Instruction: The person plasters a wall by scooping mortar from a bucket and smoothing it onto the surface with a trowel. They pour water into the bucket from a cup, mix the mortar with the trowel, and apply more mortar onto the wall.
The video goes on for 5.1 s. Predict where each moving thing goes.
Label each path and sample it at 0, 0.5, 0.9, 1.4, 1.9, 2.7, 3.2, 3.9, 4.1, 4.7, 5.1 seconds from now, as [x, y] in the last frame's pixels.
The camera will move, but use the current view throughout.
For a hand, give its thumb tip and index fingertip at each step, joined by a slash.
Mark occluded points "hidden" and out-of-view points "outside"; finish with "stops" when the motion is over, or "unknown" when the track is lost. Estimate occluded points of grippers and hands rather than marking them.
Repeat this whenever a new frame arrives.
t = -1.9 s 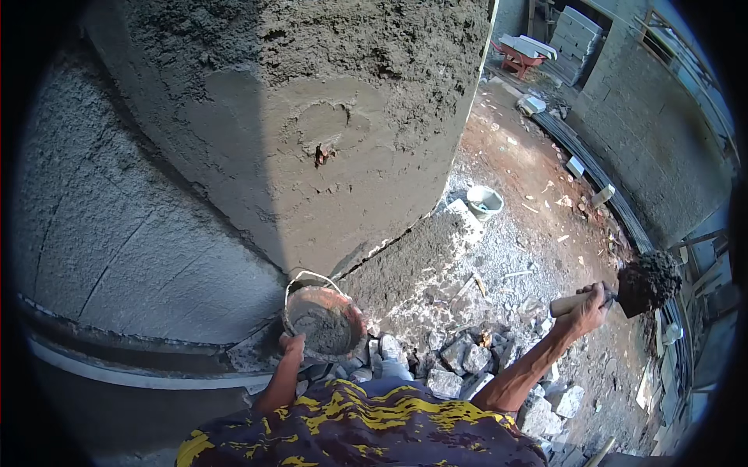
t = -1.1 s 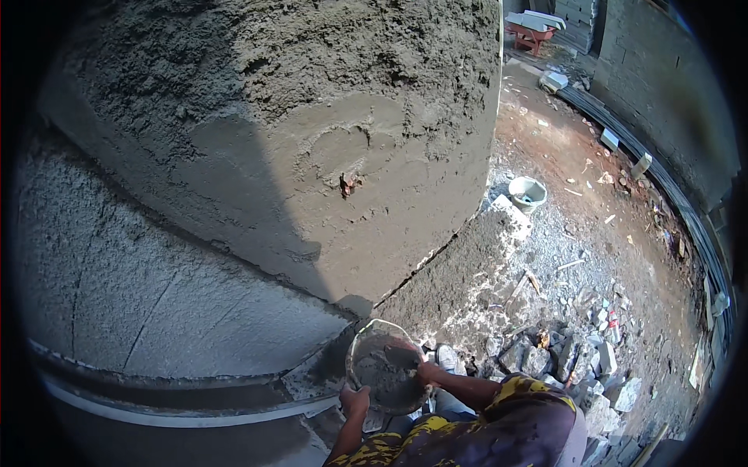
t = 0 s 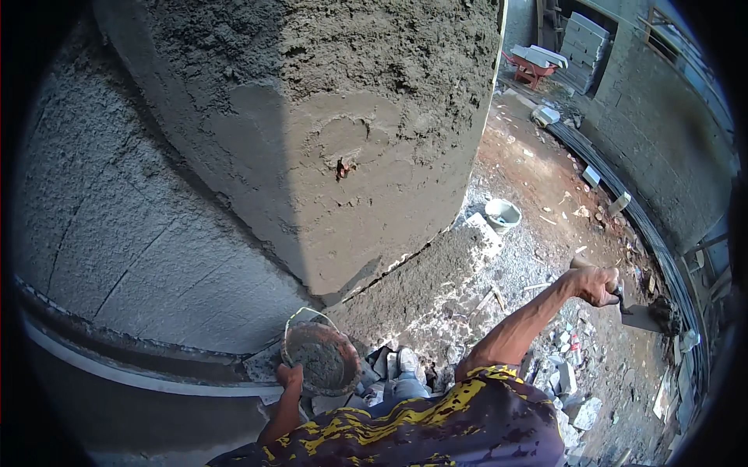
orange mortar bucket: [320, 360] [333, 355] [370, 333] [392, 320] [344, 338] [302, 417] [304, 410] [306, 399] [308, 387] [340, 348] [348, 339]
wooden-handled trowel: [625, 304] [367, 342] [399, 304] [390, 349] [580, 260] [416, 125] [364, 132] [525, 180] [331, 217] [405, 119] [406, 151]
left hand: [299, 369]/[288, 368] [313, 367]/[304, 367] [341, 342]/[334, 338] [363, 327]/[357, 325] [322, 353]/[309, 357] [311, 406]/[308, 405] [309, 406]/[306, 405] [325, 393]/[320, 393] [317, 406]/[311, 401] [320, 362]/[317, 366] [328, 352]/[322, 357]
right hand: [616, 272]/[613, 279] [373, 358]/[377, 351] [411, 322]/[417, 314] [394, 361]/[396, 366] [545, 252]/[551, 253] [410, 128]/[408, 135] [341, 140]/[337, 147] [493, 170]/[502, 176] [327, 242]/[336, 236] [406, 122]/[392, 132] [409, 167]/[410, 173]

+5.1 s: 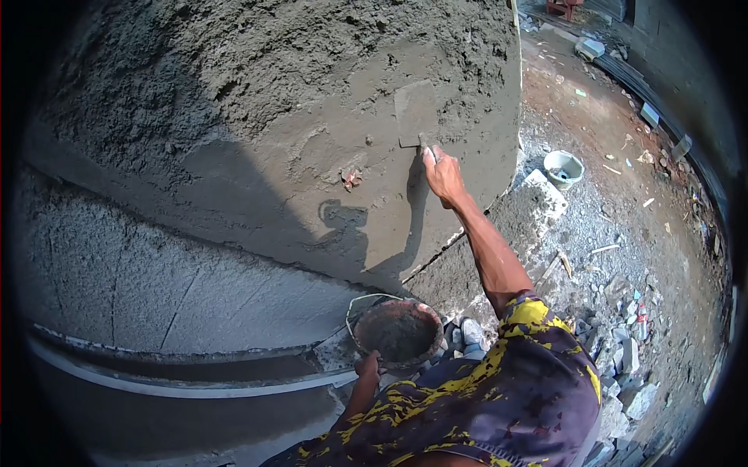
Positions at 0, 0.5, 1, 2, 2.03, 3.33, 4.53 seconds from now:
orange mortar bucket: [397, 334] [393, 329] [401, 327] [399, 325] [394, 327] [430, 311] [424, 296]
wooden-handled trowel: [421, 132] [449, 305] [453, 291] [482, 216] [482, 205] [442, 320] [470, 314]
left hand: [377, 349]/[373, 353] [371, 348]/[362, 345] [361, 345]/[371, 342] [384, 341]/[382, 338] [379, 346]/[377, 343] [406, 334]/[402, 322] [402, 322]/[397, 309]
right hand: [428, 151]/[432, 156] [443, 314]/[442, 319] [448, 309]/[444, 305] [473, 229]/[471, 233] [471, 218]/[469, 222] [457, 332]/[460, 327] [478, 331]/[478, 329]

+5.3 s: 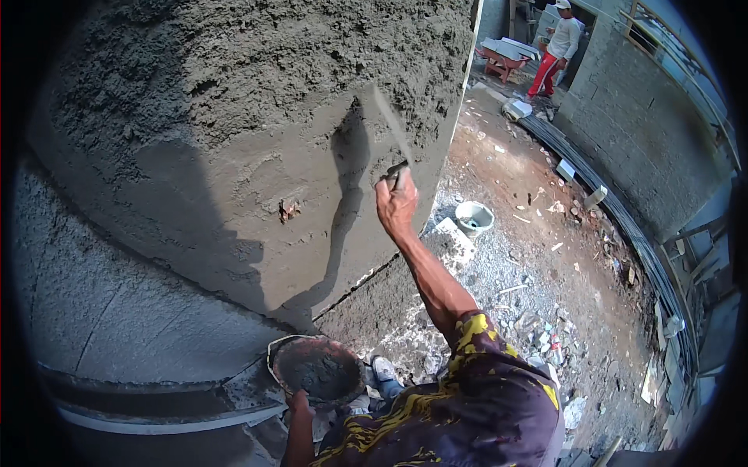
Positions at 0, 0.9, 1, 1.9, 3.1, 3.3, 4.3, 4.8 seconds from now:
orange mortar bucket: [317, 371] [371, 329] [374, 329] [353, 320] [360, 345] [369, 336] [345, 332] [300, 381]
wooden-handled trowel: [397, 146] [378, 338] [373, 346] [409, 344] [368, 342] [378, 340] [443, 319] [470, 197]
left hand: [308, 394]/[298, 388] [342, 351]/[342, 335] [343, 354]/[344, 337] [333, 343]/[326, 330] [336, 368]/[333, 356] [340, 358]/[339, 343] [322, 351]/[316, 346] [287, 406]/[277, 405]
right hand: [400, 185]/[406, 181] [393, 349]/[395, 346] [381, 349]/[388, 354] [411, 356]/[408, 361] [383, 359]/[388, 354] [384, 345]/[395, 348] [443, 337]/[438, 337] [453, 232]/[455, 235]

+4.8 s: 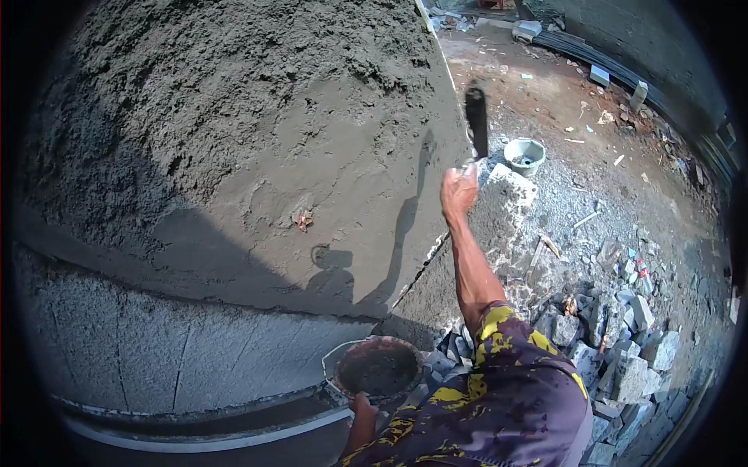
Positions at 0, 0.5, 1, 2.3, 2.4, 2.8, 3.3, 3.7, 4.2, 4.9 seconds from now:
orange mortar bucket: [378, 370] [391, 359] [393, 348] [412, 316] [412, 317] [400, 319] [405, 317] [414, 306] [400, 325] [415, 337]
wooden-handled trowel: [475, 140] [421, 159] [349, 99] [429, 294] [432, 290] [427, 337] [440, 300] [427, 322] [665, 200] [453, 321]
left hand: [367, 396]/[360, 397] [394, 391]/[385, 390] [380, 372]/[377, 372] [399, 340]/[392, 321] [399, 342]/[393, 325] [377, 349]/[370, 328] [387, 350]/[383, 335] [389, 337]/[386, 328] [379, 348]/[374, 345] [395, 360]/[389, 354]
right hand: [469, 183]/[475, 185] [419, 164]/[410, 175] [352, 109]/[356, 125] [449, 300]/[450, 295] [451, 296]/[456, 292] [428, 340]/[426, 344] [463, 307]/[466, 300] [438, 345]/[447, 343] [637, 192]/[634, 192] [464, 330]/[469, 326]

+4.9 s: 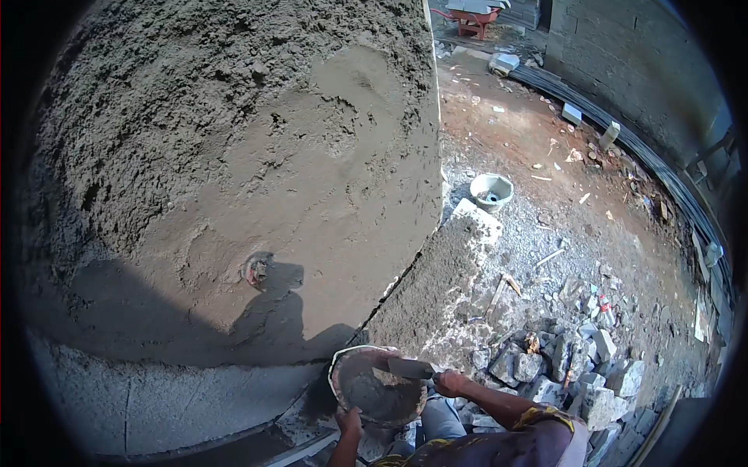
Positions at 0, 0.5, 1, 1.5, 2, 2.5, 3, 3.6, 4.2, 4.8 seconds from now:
orange mortar bucket: [378, 385] [409, 353] [384, 345] [362, 378] [368, 378] [376, 371] [375, 366] [384, 361] [409, 371] [391, 354]
wooden-handled trowel: [421, 371] [416, 365] [417, 359] [692, 249] [450, 266] [437, 70] [411, 16] [427, 340] [408, 384] [580, 283]
left hand: [357, 409]/[349, 402] [376, 387]/[378, 374] [353, 371]/[344, 356] [344, 398]/[340, 395] [349, 404]/[339, 400] [357, 396]/[347, 393] [350, 395]/[341, 391] [361, 383]/[354, 373] [380, 392]/[381, 376] [358, 380]/[348, 367]
right hand: [432, 382]/[437, 376] [430, 376]/[432, 368] [433, 373]/[432, 371] [664, 196]/[666, 203] [440, 273]/[443, 279] [434, 78]/[435, 98] [400, 25]/[395, 36] [433, 351]/[433, 345] [416, 389]/[416, 386] [549, 321]/[547, 312]

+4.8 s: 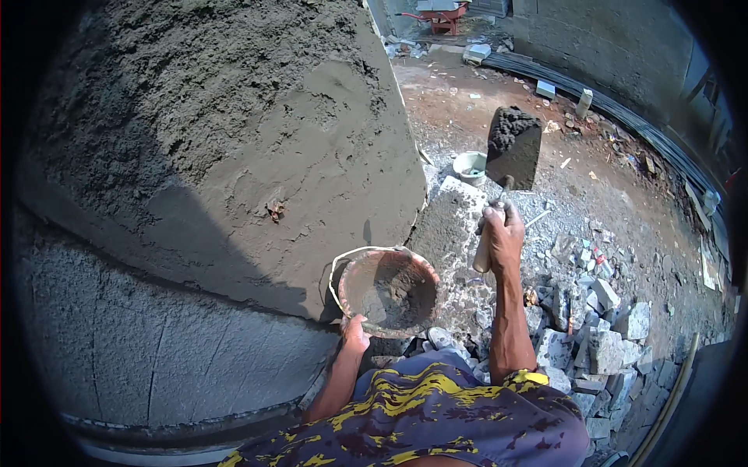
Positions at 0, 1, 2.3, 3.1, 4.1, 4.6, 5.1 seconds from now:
orange mortar bucket: [388, 292] [368, 334] [392, 281] [371, 324] [370, 345] [368, 321] [386, 310]
wooden-handled trowel: [506, 179] [390, 107] [398, 294] [539, 190] [388, 161] [339, 256] [412, 320]
left hand: [361, 317]/[353, 308] [354, 358]/[350, 361] [371, 312]/[366, 296] [349, 344]/[345, 341] [360, 371]/[354, 370] [358, 344]/[356, 340] [370, 339]/[363, 322]
right hand: [487, 210]/[488, 207] [383, 111]/[384, 119] [413, 297]/[414, 294] [492, 183]/[501, 187] [386, 165]/[386, 175] [358, 262]/[367, 265] [422, 317]/[427, 317]

